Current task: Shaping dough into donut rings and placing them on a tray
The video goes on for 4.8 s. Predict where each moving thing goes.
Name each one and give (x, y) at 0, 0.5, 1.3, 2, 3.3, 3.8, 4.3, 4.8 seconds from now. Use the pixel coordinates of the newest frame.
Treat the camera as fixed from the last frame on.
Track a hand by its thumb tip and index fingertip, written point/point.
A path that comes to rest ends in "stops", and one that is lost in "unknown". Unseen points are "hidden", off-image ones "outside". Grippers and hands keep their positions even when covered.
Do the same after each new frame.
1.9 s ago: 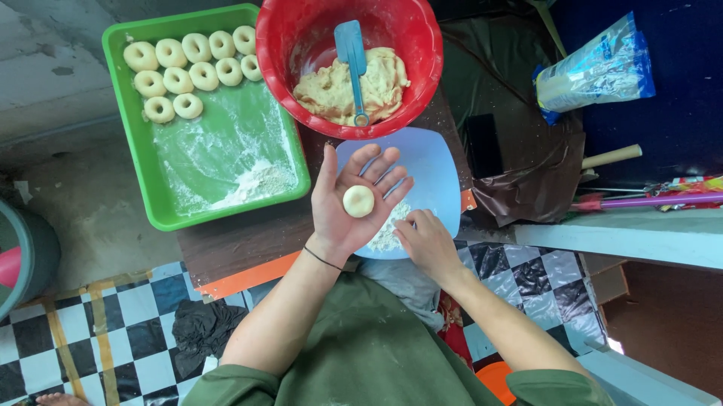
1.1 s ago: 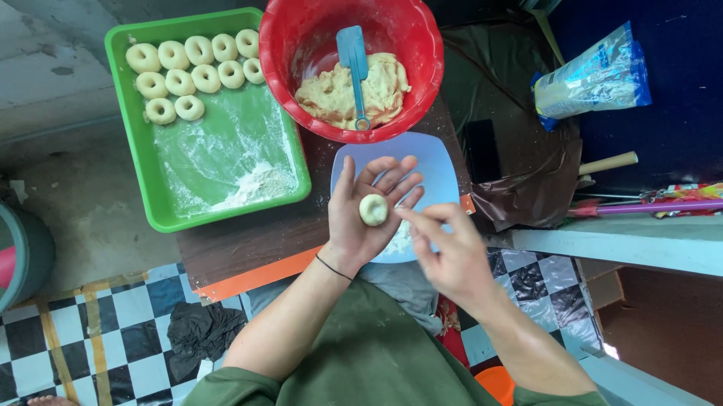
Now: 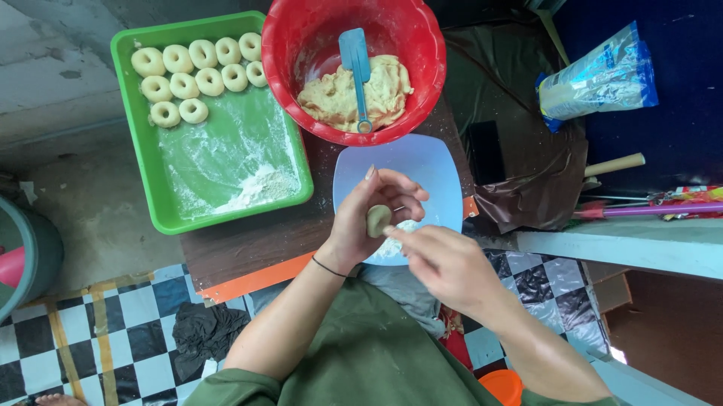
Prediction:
small round dough piece: (378, 220) (390, 233) (398, 218) (391, 213) (394, 210) (408, 218) (404, 214) (400, 220)
left hand: (369, 170)/(413, 184) (381, 177)/(438, 171) (390, 175)/(428, 182) (388, 180)/(426, 190) (410, 194)/(430, 194) (403, 189)/(424, 169) (396, 183)/(410, 189) (384, 184)/(422, 189)
right hand: (407, 245)/(390, 236) (387, 240)/(388, 218) (409, 221)/(411, 211) (404, 235)/(392, 211) (400, 253)/(394, 210) (398, 220)/(401, 204) (394, 222)/(395, 218) (390, 225)/(388, 220)

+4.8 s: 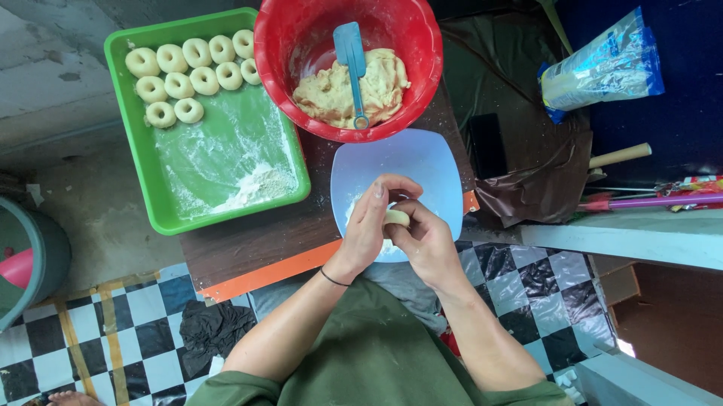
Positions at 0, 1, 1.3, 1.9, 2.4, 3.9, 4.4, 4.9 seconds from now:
small round dough piece: (396, 219) (392, 217) (389, 209) (404, 211) (378, 212) hidden (377, 199) (399, 197)
left hand: (379, 183)/(419, 187) (392, 181)/(417, 187) (383, 179)/(406, 175) (399, 206)/(409, 192) (369, 176)/(407, 180) (389, 179)/(394, 203) (367, 170)/(391, 177) (395, 192)/(400, 169)
right hand: (387, 223)/(385, 219) (393, 228)/(387, 205) (400, 221)/(392, 209) (418, 215)/(413, 204) (386, 221)/(391, 206) (391, 240)/(393, 213) (380, 229)/(386, 202) (404, 200)/(407, 181)

